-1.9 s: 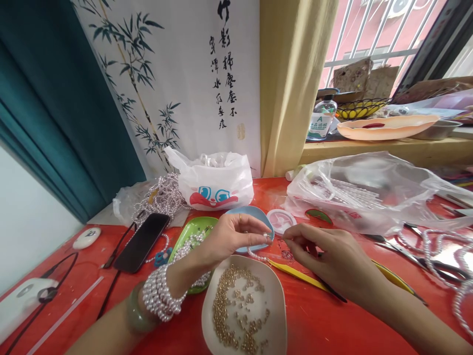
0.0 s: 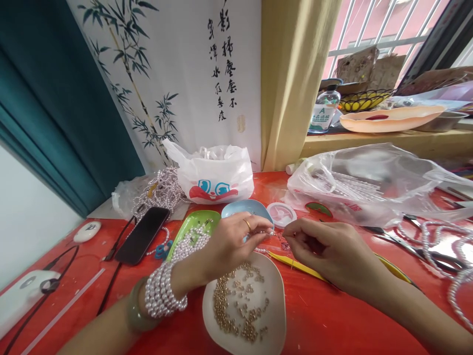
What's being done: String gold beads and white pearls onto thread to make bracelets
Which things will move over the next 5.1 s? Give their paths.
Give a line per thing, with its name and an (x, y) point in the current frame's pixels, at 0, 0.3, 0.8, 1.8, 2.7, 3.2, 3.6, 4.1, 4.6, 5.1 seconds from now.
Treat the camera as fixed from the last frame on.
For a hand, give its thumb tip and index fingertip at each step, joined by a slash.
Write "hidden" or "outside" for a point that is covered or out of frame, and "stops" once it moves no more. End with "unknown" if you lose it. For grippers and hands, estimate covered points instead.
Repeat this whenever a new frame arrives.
left hand: (270, 235)/(275, 229) (269, 235)/(277, 228) (268, 231)/(274, 225) (271, 234)/(267, 208) (270, 229)/(269, 223) (268, 233)/(271, 231) (266, 238)/(272, 241) (267, 238)/(272, 240) (272, 234)/(270, 232) (276, 237)/(266, 230)
right hand: (293, 239)/(291, 246) (294, 239)/(291, 247) (293, 238)/(289, 247) (282, 233)/(281, 244) (276, 234)/(275, 249) (283, 233)/(294, 252) (286, 239)/(305, 253) (283, 238)/(292, 258) (279, 234)/(287, 251) (276, 234)/(280, 250)

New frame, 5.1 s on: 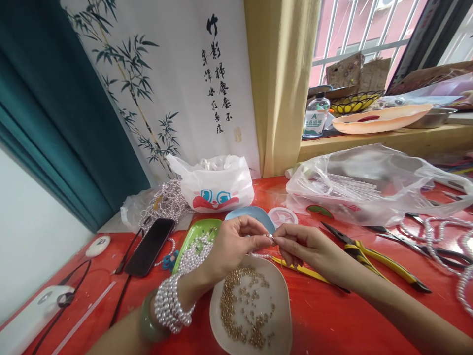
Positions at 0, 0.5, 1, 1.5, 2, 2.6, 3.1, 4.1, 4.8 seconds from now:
white pearl strand on thread: (260, 255) (256, 254) (263, 256) (261, 256) (262, 257) (264, 254) (275, 245) (270, 253) (276, 250)
left hand: (275, 241)/(265, 235) (268, 232)/(269, 234) (264, 239)/(269, 241) (260, 235)/(262, 239) (259, 234)/(263, 237) (260, 237)/(265, 240) (260, 241)/(266, 244) (274, 244)/(279, 247) (265, 243)/(276, 244)
right hand: (274, 238)/(279, 253) (278, 235)/(281, 248) (277, 236)/(281, 248) (289, 214)/(285, 217) (293, 215)/(291, 222) (278, 226)/(276, 231) (303, 213)/(305, 220) (281, 223)/(286, 234) (304, 224)/(302, 228)

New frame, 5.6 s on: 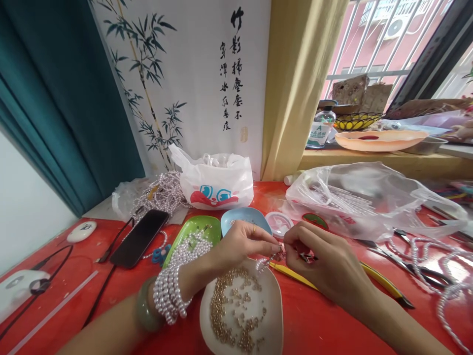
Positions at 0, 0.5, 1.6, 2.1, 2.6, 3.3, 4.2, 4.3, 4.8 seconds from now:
white pearl strand on thread: (268, 261) (268, 258) (274, 265) (270, 261) (271, 265) (258, 255) (259, 244) (259, 244) (258, 250)
left hand: (284, 249)/(284, 249) (280, 245)/(281, 245) (282, 253)/(278, 250) (278, 236)/(276, 244) (281, 255)/(284, 261) (267, 225)/(269, 228) (265, 226)/(266, 230) (265, 226)/(267, 230) (272, 230)/(270, 213)
right hand: (292, 245)/(288, 253) (289, 241)/(284, 248) (290, 247)/(285, 259) (288, 246)/(285, 256) (289, 244)/(287, 254) (272, 238)/(267, 241) (269, 256)/(265, 267) (270, 256)/(265, 267) (289, 247)/(273, 247)

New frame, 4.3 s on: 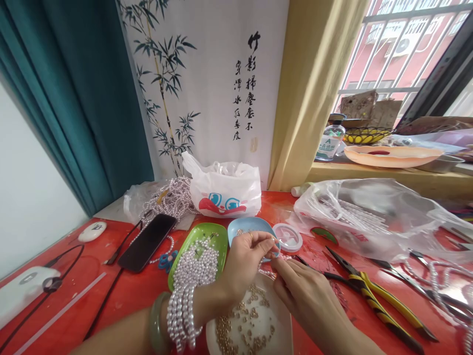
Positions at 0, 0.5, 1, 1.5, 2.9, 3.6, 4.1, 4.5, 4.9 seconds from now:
white pearl strand on thread: (269, 257) (268, 264) (273, 264) (274, 270) (271, 260) (266, 260) (264, 267) (274, 263) (276, 266)
left hand: (276, 239)/(277, 244) (284, 244)/(280, 226) (282, 240)/(282, 242) (289, 261)/(290, 261) (281, 243)/(276, 240) (277, 237)/(279, 240) (279, 242)/(279, 243) (285, 245)/(291, 262) (287, 252)/(290, 272)
right hand: (280, 270)/(274, 282) (300, 263)/(284, 262) (294, 255)/(287, 259) (302, 250)/(295, 260) (295, 253)/(297, 269) (281, 257)/(273, 265) (283, 274)/(272, 276) (307, 250)/(282, 231) (292, 253)/(292, 261)

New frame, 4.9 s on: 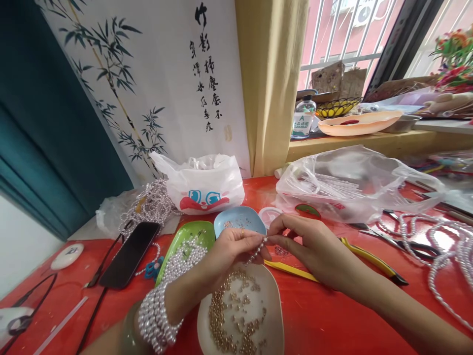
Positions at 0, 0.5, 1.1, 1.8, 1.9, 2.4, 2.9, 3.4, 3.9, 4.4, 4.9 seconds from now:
white pearl strand on thread: (256, 251) (252, 256) (249, 257) (254, 254) (258, 249) (260, 242) (240, 241) (242, 245) (242, 245) (247, 247) (247, 252)
left hand: (265, 236)/(270, 254) (262, 245)/(264, 247) (263, 242)/(263, 245) (267, 241)/(267, 242) (268, 242)/(267, 240) (265, 242)/(269, 245) (253, 218)/(257, 222) (254, 221)/(263, 227) (258, 227)/(271, 230) (260, 228)/(278, 237) (265, 234)/(274, 253)
right hand: (271, 235)/(272, 243) (276, 238)/(270, 247) (276, 241)/(268, 246) (283, 233)/(270, 230) (284, 233)/(273, 232) (295, 237)/(278, 230) (262, 241)/(252, 235) (256, 249)/(249, 266) (280, 234)/(265, 233) (279, 226)/(273, 235) (285, 227)/(276, 236)

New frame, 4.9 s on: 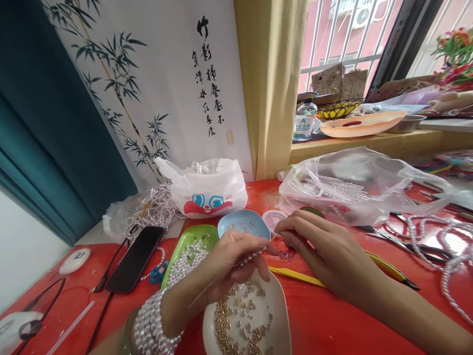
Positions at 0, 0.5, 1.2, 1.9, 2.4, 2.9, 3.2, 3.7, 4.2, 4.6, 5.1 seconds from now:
white pearl strand on thread: (251, 256) (251, 255) (270, 260) (272, 262) (272, 260) (275, 266) (276, 266) (276, 261) (277, 259) (274, 254) (269, 247)
black-handled pliers: (316, 269) (316, 269) (316, 269) (316, 269) (316, 269) (316, 269) (316, 269) (316, 269) (316, 269) (332, 259) (353, 232)
left hand: (268, 238)/(278, 257) (268, 241)/(278, 249) (269, 257)/(276, 273) (272, 262)/(280, 262) (274, 261)/(277, 261) (276, 264)/(280, 274) (277, 262)/(279, 272) (277, 257)/(280, 266) (275, 255)/(277, 263) (273, 250)/(277, 257) (271, 244)/(275, 250)
right hand: (288, 231)/(279, 240) (293, 221)/(283, 223) (301, 269)/(284, 247) (287, 260)/(286, 269) (287, 263)/(292, 272) (292, 268)/(298, 274) (294, 266)/(305, 278) (292, 243)/(292, 254) (315, 271)/(317, 244) (316, 276)/(313, 244) (319, 254)/(302, 256)

